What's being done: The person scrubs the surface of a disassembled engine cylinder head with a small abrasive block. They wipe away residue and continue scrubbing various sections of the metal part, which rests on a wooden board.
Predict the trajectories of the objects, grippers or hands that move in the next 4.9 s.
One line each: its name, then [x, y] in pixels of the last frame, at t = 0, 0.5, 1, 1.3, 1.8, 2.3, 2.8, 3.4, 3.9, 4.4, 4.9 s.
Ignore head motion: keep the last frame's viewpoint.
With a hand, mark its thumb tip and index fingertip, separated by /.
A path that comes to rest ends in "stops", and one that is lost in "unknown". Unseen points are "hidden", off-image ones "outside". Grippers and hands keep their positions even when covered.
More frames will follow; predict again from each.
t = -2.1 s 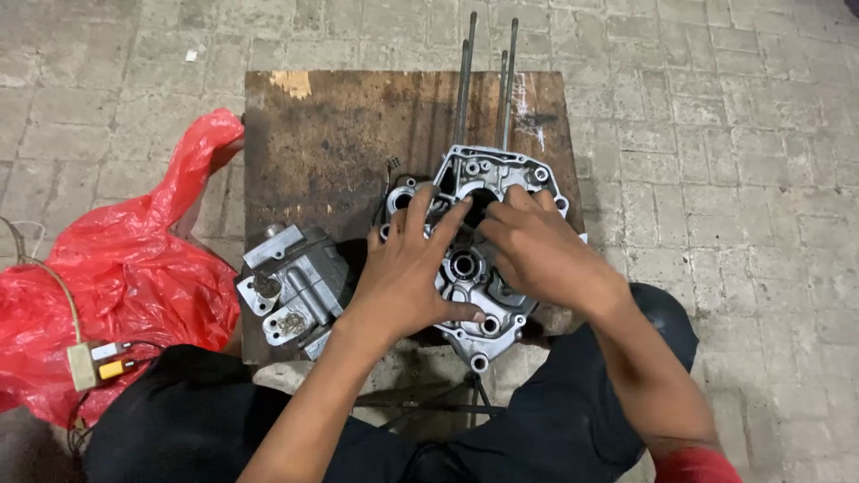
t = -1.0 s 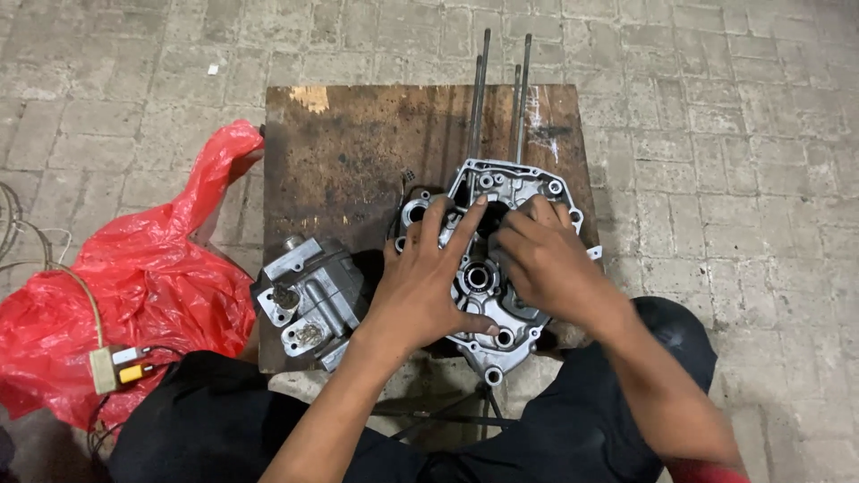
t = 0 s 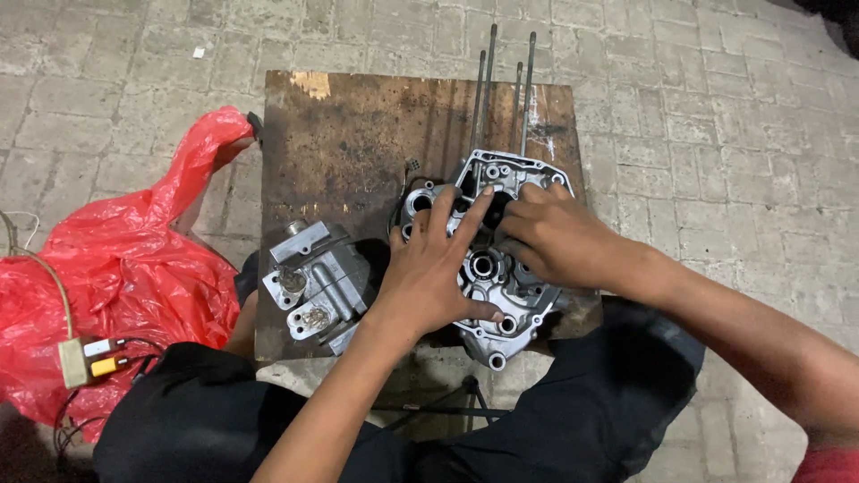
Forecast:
small dark abrasive block: [499, 241] [502, 237] [497, 239] [497, 241] [497, 238] [492, 232] [491, 232] [506, 212] [482, 239] [487, 211] [483, 217]
left hand: [496, 315]/[483, 189] [496, 314]/[484, 189] [497, 315]/[484, 191] [494, 318]/[483, 191] [504, 309]/[453, 177] [500, 296]/[451, 170] [499, 298]/[451, 171] [502, 298]/[446, 168] [497, 288]/[434, 198] [508, 287]/[439, 200] [506, 289]/[436, 203]
right hand: [510, 246]/[516, 239] [518, 248]/[516, 238] [510, 242]/[510, 239] [511, 246]/[509, 243] [499, 245]/[500, 228] [495, 241]/[498, 232] [489, 235]/[492, 231] [501, 219]/[504, 207] [482, 243]/[483, 242] [491, 235]/[484, 223] [489, 236]/[487, 230]

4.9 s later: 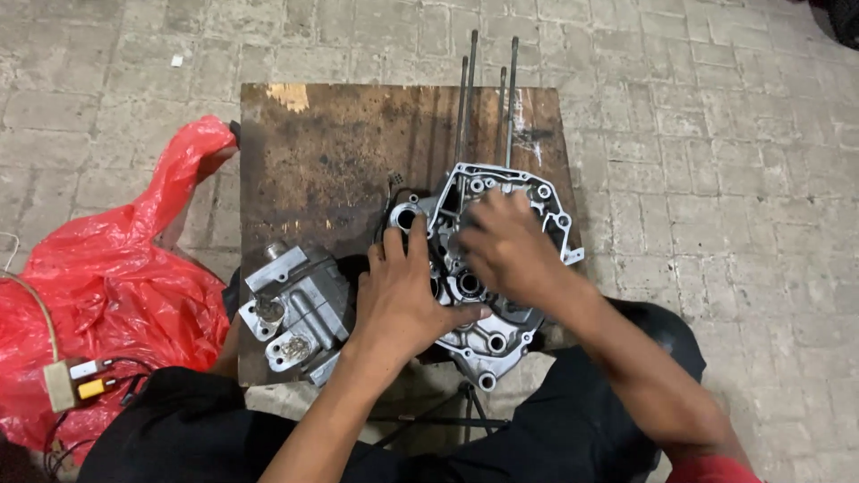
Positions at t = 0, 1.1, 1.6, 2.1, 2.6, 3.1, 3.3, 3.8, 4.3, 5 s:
small dark abrasive block: [464, 233] [508, 197] [501, 201] [454, 190] [450, 195] [453, 199] [451, 195] [507, 192] [537, 218] [504, 276]
left hand: [487, 309]/[416, 221] [483, 312]/[416, 220] [480, 314]/[415, 230] [477, 311]/[415, 232] [477, 312]/[416, 232] [480, 312]/[418, 232] [482, 312]/[417, 233] [481, 312]/[417, 231] [473, 304]/[418, 231] [470, 301]/[418, 232]
right hand: [471, 252]/[468, 246] [507, 215]/[495, 209] [494, 217]/[487, 211] [448, 198]/[449, 195] [442, 215]/[446, 206] [455, 217]/[456, 210] [457, 208]/[457, 209] [497, 206]/[497, 186] [514, 236]/[523, 204] [510, 299]/[513, 288]

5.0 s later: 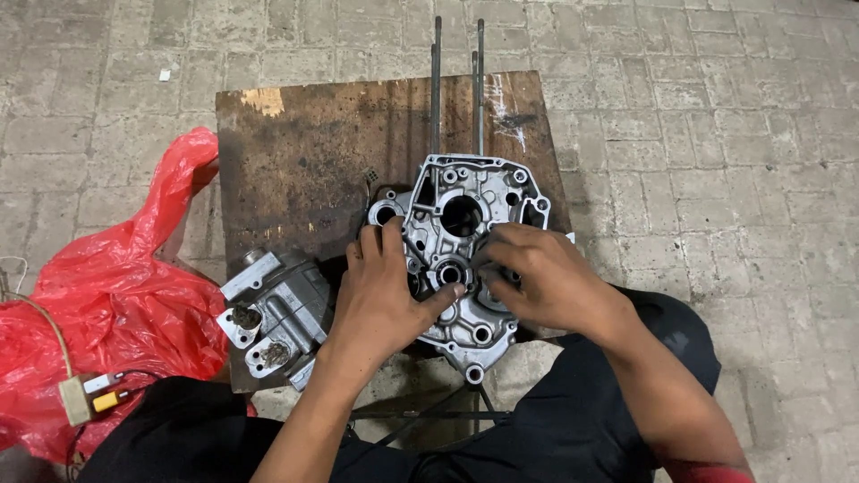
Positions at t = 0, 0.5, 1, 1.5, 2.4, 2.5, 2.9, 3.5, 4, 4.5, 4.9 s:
small dark abrasive block: [485, 260] [458, 252] [444, 229] [428, 238] [436, 223] [428, 235] [438, 214] [424, 224] [440, 213] [421, 233] [421, 228]
left hand: [452, 288]/[398, 223] [449, 288]/[397, 223] [445, 289]/[397, 224] [444, 291]/[397, 224] [452, 289]/[396, 226] [450, 288]/[397, 223] [452, 286]/[382, 212] [442, 286]/[379, 206] stops
right hand: [493, 283]/[494, 271] [461, 246]/[460, 250] [452, 238]/[445, 235] [448, 252]/[434, 251] [454, 229]/[436, 229] [448, 240]/[430, 246] [435, 224]/[432, 224] [425, 235]/[425, 239] [443, 232]/[444, 228] [424, 247]/[421, 255] [431, 235]/[426, 245]

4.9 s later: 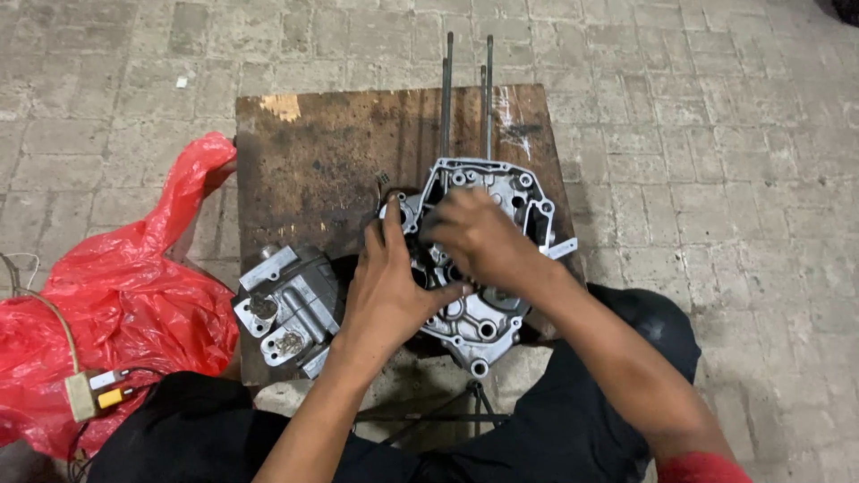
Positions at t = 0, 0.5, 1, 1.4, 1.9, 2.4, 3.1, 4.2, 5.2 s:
small dark abrasive block: [429, 228] [443, 215] [424, 247] [419, 254] [417, 256] [411, 250] [410, 258] [577, 232] [550, 282]
left hand: [464, 287]/[390, 204] [379, 268]/[365, 255] [390, 282]/[381, 237] [389, 282]/[379, 236] [389, 282]/[378, 237] [391, 281]/[378, 239] [388, 291]/[374, 244] [390, 288]/[381, 253] [485, 364]/[481, 271]
right hand: [439, 235]/[434, 245] [439, 238]/[432, 234] [430, 265]/[432, 261] [414, 261]/[413, 264] [416, 259]/[420, 272] [407, 260]/[414, 271] [408, 269]/[412, 275] [562, 238]/[561, 227] [558, 286]/[546, 272]

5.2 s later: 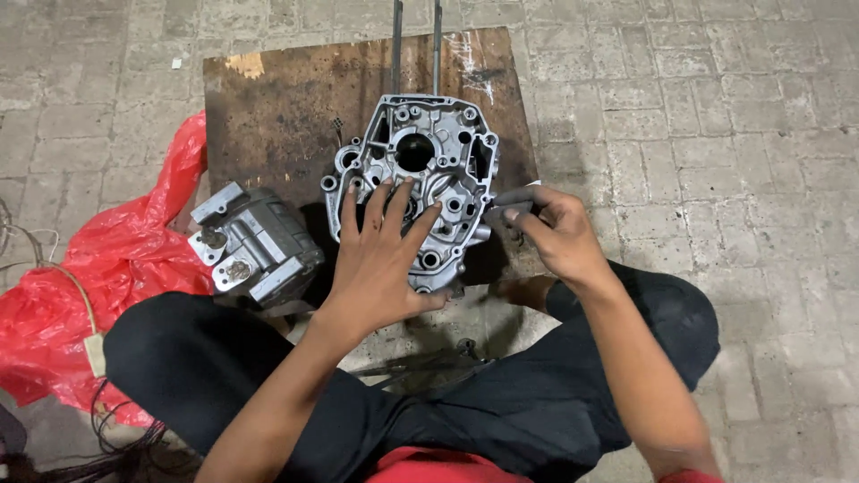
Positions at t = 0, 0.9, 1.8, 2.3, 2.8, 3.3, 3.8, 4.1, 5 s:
small dark abrasive block: [507, 213] [471, 248] [451, 215] [455, 213] [452, 218] [484, 204] [482, 185] [498, 173] [510, 211]
left hand: [447, 298]/[435, 206] [463, 281]/[460, 231] [438, 224]/[441, 207] [438, 225]/[447, 209] [434, 233]/[438, 211] [478, 282]/[444, 223] [461, 293]/[451, 256] [449, 301]/[445, 261] [434, 320]/[435, 268]
right hand: [514, 216]/[504, 205] [473, 253]/[484, 243] [451, 227]/[445, 216] [457, 235]/[453, 225] [454, 233]/[447, 225] [475, 220]/[476, 206] [474, 202]/[475, 189] [484, 188]/[493, 174] [490, 226]/[496, 220]

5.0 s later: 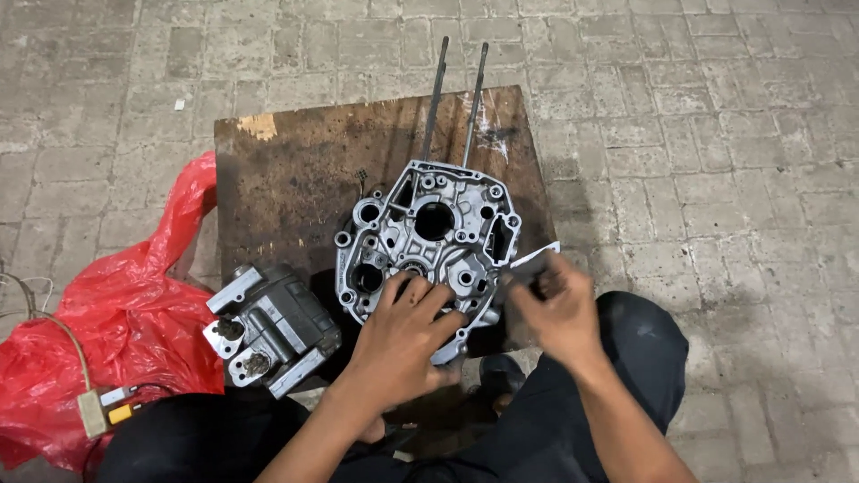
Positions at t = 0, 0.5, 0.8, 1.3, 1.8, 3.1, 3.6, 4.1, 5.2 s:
small dark abrasive block: [526, 271] [526, 271] [515, 289] [507, 296] [506, 298] [516, 293] [511, 299] [511, 292] [508, 302]
right hand: [506, 285]/[513, 280] [513, 289]/[513, 281] [500, 305]/[510, 309] [491, 311]/[505, 316] [491, 313]/[498, 316] [499, 307]/[511, 305] [497, 307]/[502, 310] [494, 298]/[504, 302] [500, 318]/[501, 309]

